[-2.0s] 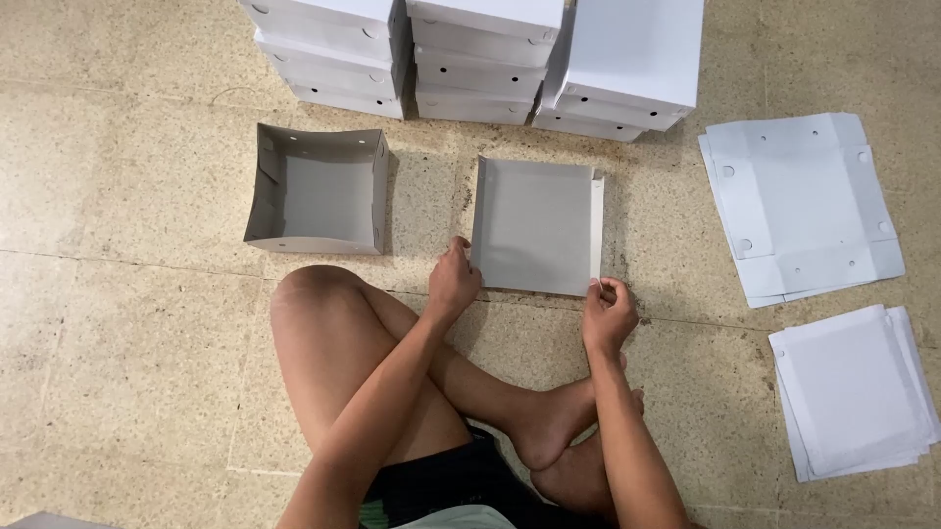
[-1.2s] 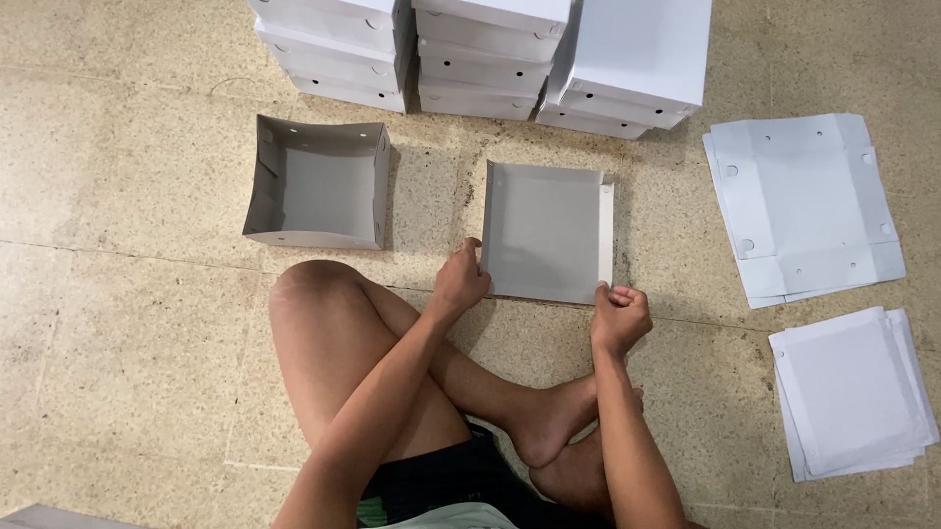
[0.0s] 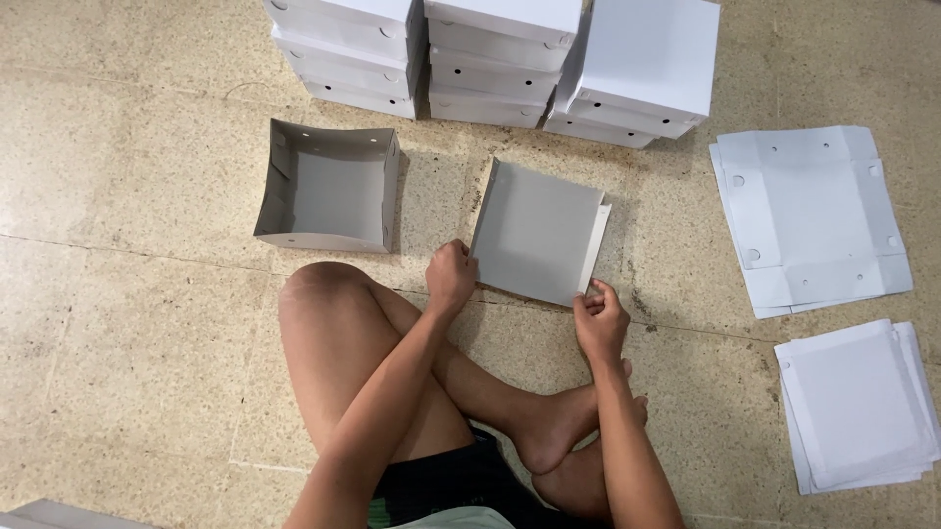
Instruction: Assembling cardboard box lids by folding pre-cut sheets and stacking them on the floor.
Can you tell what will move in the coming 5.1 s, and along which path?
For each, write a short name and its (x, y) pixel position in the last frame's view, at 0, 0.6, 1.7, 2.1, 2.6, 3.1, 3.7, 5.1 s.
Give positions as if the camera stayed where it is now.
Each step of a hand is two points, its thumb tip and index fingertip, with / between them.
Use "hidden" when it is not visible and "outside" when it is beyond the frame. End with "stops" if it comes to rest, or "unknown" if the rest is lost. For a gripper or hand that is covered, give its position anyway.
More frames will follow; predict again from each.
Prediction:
shallow cardboard box lid: (540, 234) (521, 225) (510, 207) (508, 204) (500, 223) (519, 238) (530, 256) (562, 230)
left hand: (471, 262)/(466, 259) (526, 311)/(526, 295) (485, 288)/(487, 284) (480, 287)/(484, 287) (459, 276)/(460, 271) (518, 329)/(518, 312) (516, 322)/(516, 300) (501, 273)/(486, 249)
right hand: (581, 297)/(592, 284) (550, 306)/(566, 281) (570, 299)/(606, 263) (571, 298)/(610, 263) (565, 287)/(580, 261) (572, 287)/(575, 283) (607, 286)/(611, 287) (597, 289)/(611, 287)

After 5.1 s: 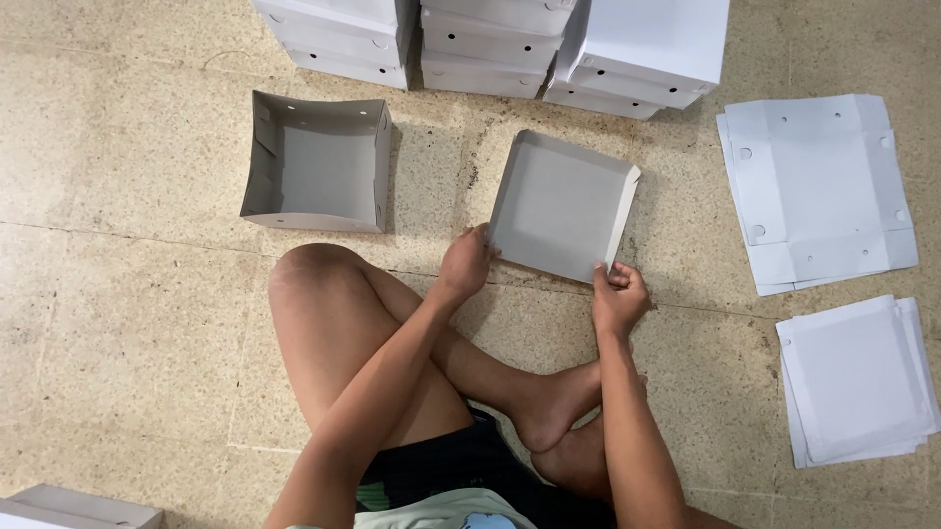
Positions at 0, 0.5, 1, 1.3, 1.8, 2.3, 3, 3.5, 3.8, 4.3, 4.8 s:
shallow cardboard box lid: (563, 207) (553, 196) (549, 194) (548, 196) (563, 218) (556, 220) (552, 201) stops
left hand: (500, 252)/(484, 228) (487, 238)/(482, 235) (490, 245)/(482, 225) (488, 246)/(483, 228) (519, 300)/(526, 290) (476, 243)/(473, 228) (489, 252)/(482, 229) (486, 249)/(486, 239) (484, 255)/(481, 254) stops
right hand: (598, 268)/(613, 266) (592, 270)/(599, 255) (590, 265)/(598, 250) (590, 265)/(597, 255) (596, 265)/(636, 248) (596, 265)/(627, 250) (570, 273)/(598, 250) (576, 271)/(606, 245) (578, 268)/(583, 265) (575, 269)/(580, 267) (580, 267)/(594, 249)

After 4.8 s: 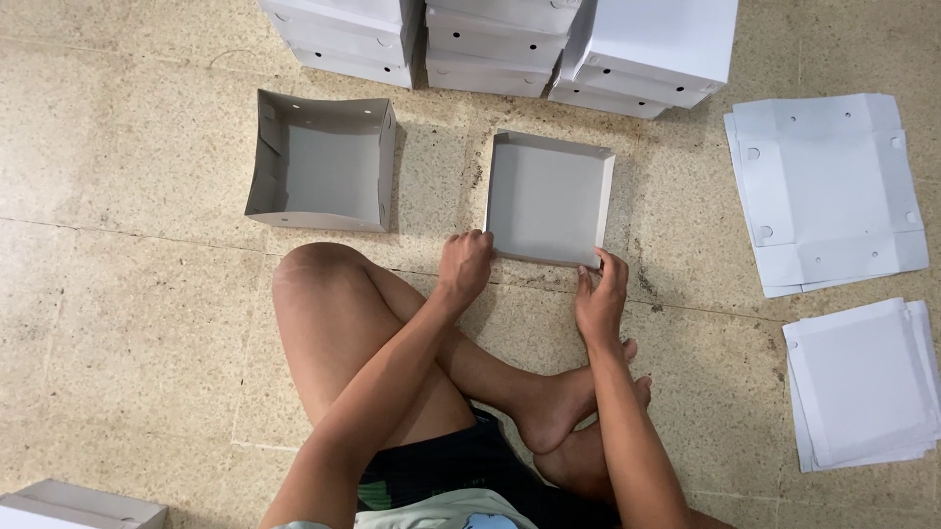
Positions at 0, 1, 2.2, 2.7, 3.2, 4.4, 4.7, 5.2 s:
shallow cardboard box lid: (548, 198) (547, 199) (554, 192) (564, 198) (529, 190) (523, 188) (526, 191) (507, 185)
left hand: (490, 253)/(485, 253) (490, 255)/(488, 229) (515, 257)/(511, 252) (553, 284)/(550, 279) (548, 275)/(556, 263) (545, 267)/(548, 267) stops
right hand: (583, 268)/(597, 250) (590, 269)/(600, 246) (598, 274)/(647, 255) (570, 266)/(577, 254) (569, 268)/(562, 270) (557, 271)/(554, 281) (556, 274)/(553, 279) (537, 290)/(538, 266)

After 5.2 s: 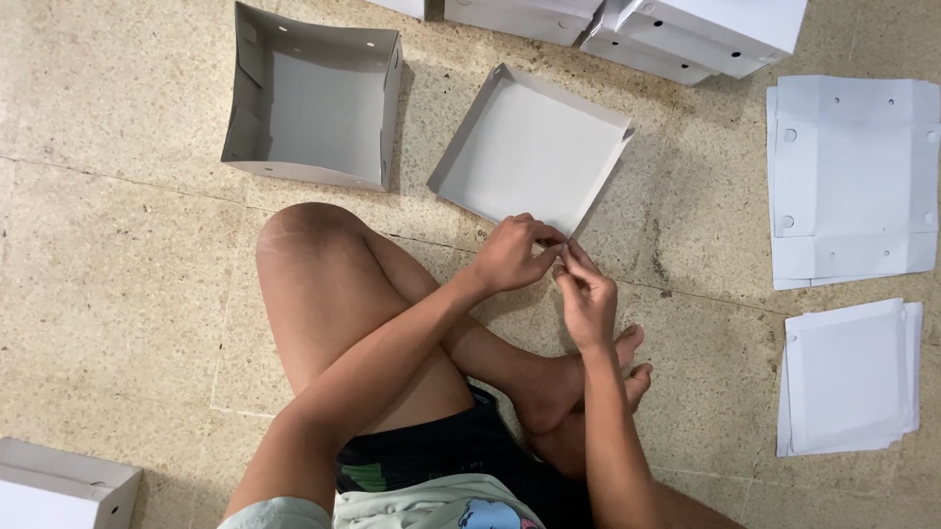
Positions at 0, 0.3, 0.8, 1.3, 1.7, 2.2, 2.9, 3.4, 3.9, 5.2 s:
shallow cardboard box lid: (531, 154) (535, 159) (593, 176) (627, 203) (621, 192) (552, 184) (543, 178) (532, 172) stops
left hand: (562, 249)/(565, 244) (563, 262)/(564, 252) (568, 253)/(570, 247) (525, 220)/(533, 218) (536, 249)/(531, 227) (561, 270)/(571, 270) (567, 279)/(568, 277) (564, 266)/(566, 269) (566, 261)/(567, 256) (564, 258)/(568, 252)
right hand: (554, 277)/(557, 249) (576, 278)/(575, 252) (619, 260)/(648, 231) (632, 271)/(706, 234) (633, 267)/(656, 245) (567, 279)/(566, 262) (556, 274)/(586, 242) (557, 277)/(589, 256) (564, 275)/(575, 266) (567, 269)/(573, 271)

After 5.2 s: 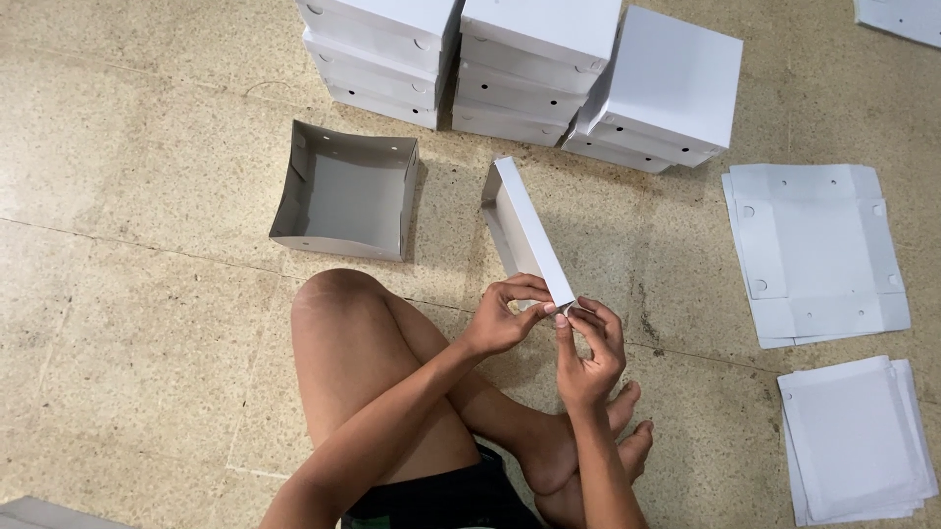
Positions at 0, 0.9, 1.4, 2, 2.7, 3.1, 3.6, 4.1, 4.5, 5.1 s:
shallow cardboard box lid: (525, 232) (517, 236) (518, 238) (552, 236) (566, 280) (567, 294) (557, 251) (549, 243) (539, 239) (558, 212)
left hand: (557, 307)/(560, 301) (560, 307)/(560, 304) (561, 307)/(556, 306) (564, 333)/(569, 316) (570, 352)/(567, 355) (552, 379)/(552, 380) (558, 327)/(570, 307) (549, 315)/(563, 306) (565, 318)/(578, 303) (547, 299)/(562, 303)
right hand: (560, 316)/(565, 317) (558, 317)/(563, 314) (552, 321)/(575, 307) (557, 319)/(586, 304) (627, 305)/(651, 289) (637, 312)/(664, 297) (576, 310)/(621, 285) (595, 307)/(608, 285) (577, 311)/(589, 289) (572, 312)/(586, 288)

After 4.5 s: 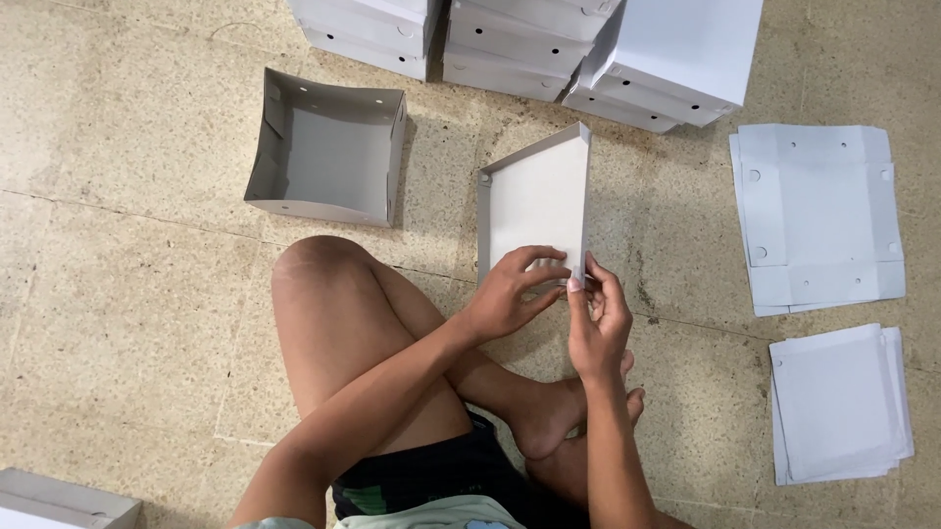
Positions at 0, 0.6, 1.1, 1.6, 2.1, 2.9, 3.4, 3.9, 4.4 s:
shallow cardboard box lid: (535, 206) (556, 176) (557, 204) (553, 203) (553, 200) (553, 199) (552, 199) stops
left hand: (561, 289)/(575, 274) (543, 269)/(558, 274) (556, 278)/(556, 275) (552, 282)/(554, 275) (552, 281)/(556, 275) (550, 276)/(552, 276) (550, 278)/(551, 279) (547, 272)/(557, 259) (546, 276)/(545, 273)
right hand: (574, 283)/(587, 259) (568, 284)/(584, 258) (571, 281)/(572, 275) (567, 280)/(559, 285) (568, 280)/(559, 283) (560, 282)/(554, 283) (558, 287)/(559, 282) (550, 289)/(554, 276) (546, 290)/(573, 270)

